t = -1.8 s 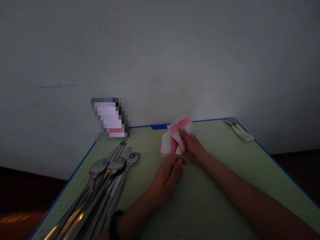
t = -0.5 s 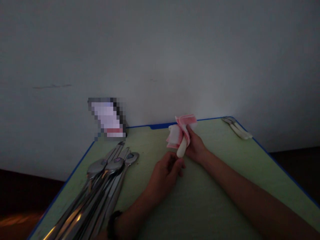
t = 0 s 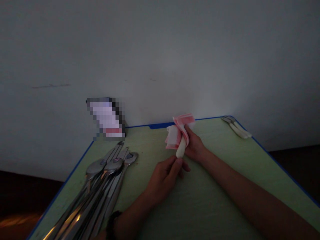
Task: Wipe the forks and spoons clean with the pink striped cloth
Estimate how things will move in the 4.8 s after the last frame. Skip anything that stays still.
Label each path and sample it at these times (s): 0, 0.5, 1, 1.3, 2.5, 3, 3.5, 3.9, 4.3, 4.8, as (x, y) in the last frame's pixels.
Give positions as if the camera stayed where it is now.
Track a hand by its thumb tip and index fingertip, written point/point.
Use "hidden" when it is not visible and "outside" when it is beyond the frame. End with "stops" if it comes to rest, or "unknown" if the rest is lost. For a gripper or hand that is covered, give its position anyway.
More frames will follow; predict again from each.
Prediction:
white-handled fork: (182, 143) (181, 145) (179, 146) (180, 146) (174, 144) (175, 145) (177, 148) (178, 146) stops
left hand: (182, 160)/(188, 169) (182, 160)/(186, 168) (181, 158)/(184, 164) (182, 160)/(185, 169) (170, 154)/(173, 166) (177, 155)/(178, 164) (181, 158)/(182, 168) (182, 158)/(181, 170) (182, 160)/(181, 171) (185, 163)/(183, 167)
right hand: (184, 125)/(178, 128) (182, 127)/(176, 130) (177, 130)/(174, 134) (179, 128)/(174, 133) (184, 131)/(182, 130) (184, 129)/(179, 130) (179, 130)/(176, 135) (185, 125)/(178, 131) (188, 126)/(184, 131) (190, 125)/(184, 130)

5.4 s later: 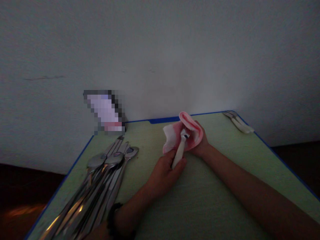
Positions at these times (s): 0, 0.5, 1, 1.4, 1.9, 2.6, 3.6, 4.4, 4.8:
pink and white striped cloth: (183, 131) (177, 129) (176, 131) (178, 132) (181, 130) (178, 135) (175, 137) stops
white-handled fork: (182, 145) (177, 144) (175, 147) (176, 147) (172, 142) (165, 135) (221, 125) (229, 123) (229, 123)
left hand: (186, 161)/(184, 164) (183, 155)/(181, 163) (180, 154)/(180, 151) (181, 156)/(181, 154) unknown
right hand: (187, 122)/(189, 129) (183, 121)/(177, 128) (176, 130)/(175, 130) (181, 122)/(179, 127) (184, 119)/(180, 124) (183, 131)/(182, 125) (218, 126)/(219, 124) (235, 132)/(226, 123) (234, 132)/(227, 126)

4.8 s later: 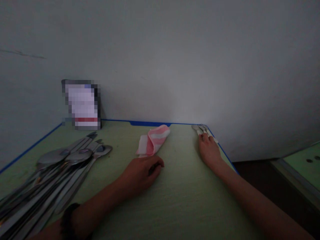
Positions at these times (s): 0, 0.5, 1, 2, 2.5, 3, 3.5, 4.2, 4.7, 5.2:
pink and white striped cloth: (153, 141) (153, 141) (153, 141) (153, 141) (153, 141) (153, 141) (153, 141) (153, 141) (153, 130) (160, 136)
long steel spoon: hidden hidden hidden hidden hidden hidden (19, 194) (82, 177) (116, 172) (124, 166)
left hand: (159, 167)/(162, 168) (160, 168)/(162, 170) (160, 168)/(163, 171) (111, 148)/(111, 142) (66, 170)/(76, 150) (64, 165)/(73, 150) (55, 165)/(61, 159) (106, 150)/(109, 142) (131, 157)/(130, 152) (132, 167)/(133, 168)
right hand: (204, 142)/(200, 137) (205, 141)/(203, 137) (204, 139)/(201, 134) (149, 142)/(147, 132) (149, 143)/(147, 133) (149, 143)/(146, 133) (148, 144)/(146, 133) (148, 143)/(147, 133) (155, 139)/(156, 130) (157, 145)/(162, 138)

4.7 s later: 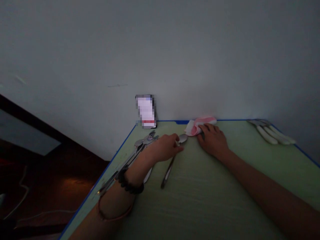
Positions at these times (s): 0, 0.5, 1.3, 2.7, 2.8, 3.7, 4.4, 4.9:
pink and white striped cloth: (198, 126) (205, 132) (203, 128) (219, 119) (219, 121) hidden (203, 134) (205, 134)
long steel spoon: (173, 160) (177, 156) (192, 152) (195, 162) (196, 162) (194, 162) (197, 165) (195, 162)
left hand: (182, 149)/(180, 145) (184, 157)/(184, 159) (195, 144)/(194, 151) (203, 153)/(205, 160) (203, 153)/(205, 161) (202, 152)/(204, 158) (205, 157)/(204, 164) (204, 154)/(204, 158)
right hand: (200, 134)/(200, 126) (203, 140)/(207, 134) (206, 139)/(207, 134) (223, 123)/(225, 119) (221, 123)/(224, 119) unknown

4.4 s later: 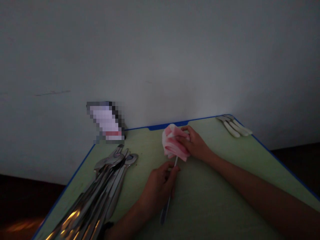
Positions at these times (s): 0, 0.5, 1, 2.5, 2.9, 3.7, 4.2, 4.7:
pink and white striped cloth: (175, 141) (177, 142) (177, 143) (185, 131) (178, 135) (177, 136) (180, 132) (179, 133)
long steel spoon: (171, 179) (170, 176) (174, 174) (179, 161) (169, 153) (178, 148) (183, 153) (182, 153)
left hand: (180, 168)/(180, 175) (177, 166)/(179, 168) (181, 171)/(183, 171) (180, 170)/(181, 179) (170, 161)/(173, 158) (181, 175)/(185, 174) (181, 185)/(187, 186) (181, 186)/(187, 187)
right hand: (178, 139)/(179, 136) (187, 127)/(182, 135) (180, 140)/(179, 142) (189, 125)/(186, 130) (183, 130)/(180, 131) (183, 129)/(179, 135) (186, 125)/(182, 128) (184, 126)/(181, 130)

